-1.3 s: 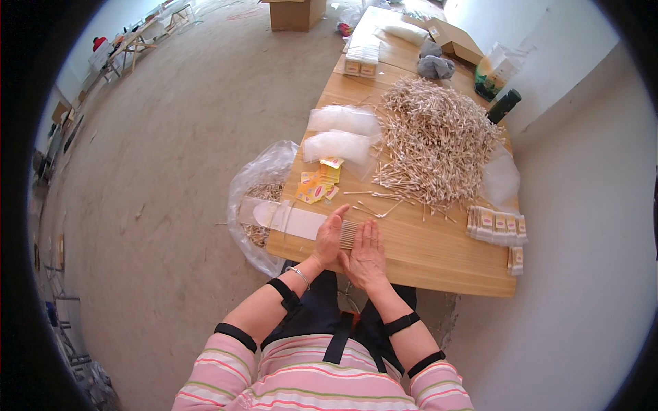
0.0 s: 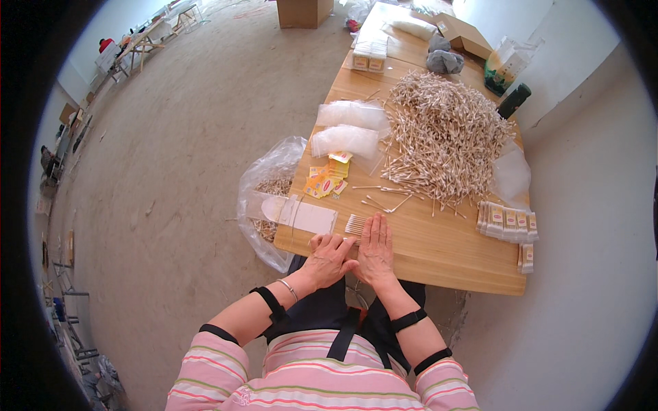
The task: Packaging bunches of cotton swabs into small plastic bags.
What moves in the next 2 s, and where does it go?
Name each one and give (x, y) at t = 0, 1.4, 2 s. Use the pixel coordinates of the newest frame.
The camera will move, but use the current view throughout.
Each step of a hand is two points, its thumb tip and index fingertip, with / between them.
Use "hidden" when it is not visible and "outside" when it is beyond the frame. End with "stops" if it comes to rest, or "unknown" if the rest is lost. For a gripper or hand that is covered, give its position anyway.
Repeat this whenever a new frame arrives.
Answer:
left hand: (356, 263)/(356, 236) (359, 249)/(356, 223) (358, 245)/(356, 219)

